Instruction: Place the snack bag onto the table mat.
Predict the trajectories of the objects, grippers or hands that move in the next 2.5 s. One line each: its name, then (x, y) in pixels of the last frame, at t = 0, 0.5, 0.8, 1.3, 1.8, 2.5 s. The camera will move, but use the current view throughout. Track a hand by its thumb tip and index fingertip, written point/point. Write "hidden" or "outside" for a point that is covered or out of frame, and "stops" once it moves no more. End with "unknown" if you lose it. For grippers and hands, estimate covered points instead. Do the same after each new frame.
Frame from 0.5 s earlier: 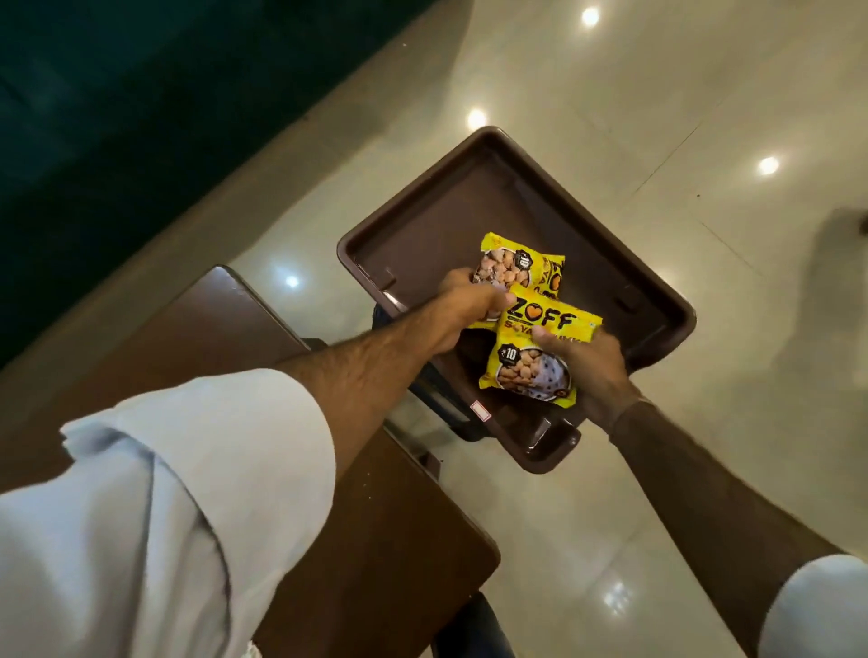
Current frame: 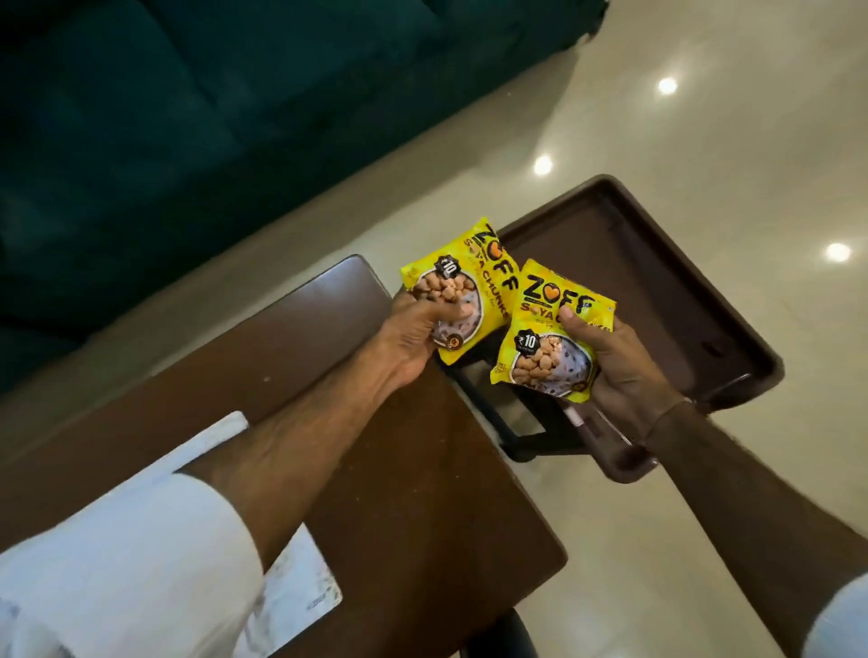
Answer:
yellow Zoff soya chunks bag: (464, 289) (48, 488) outside outside outside outside
yellow Zoff soya chunks bag: (553, 332) (256, 466) (178, 540) (205, 545) (207, 568) (211, 566)
left hand: (472, 320)/(465, 291) (7, 499)/(46, 463) outside outside outside outside
right hand: (560, 317)/(547, 309) (237, 448)/(250, 437) (159, 522)/(172, 512) (175, 526)/(206, 506) (177, 547)/(219, 524) (190, 565)/(236, 531)

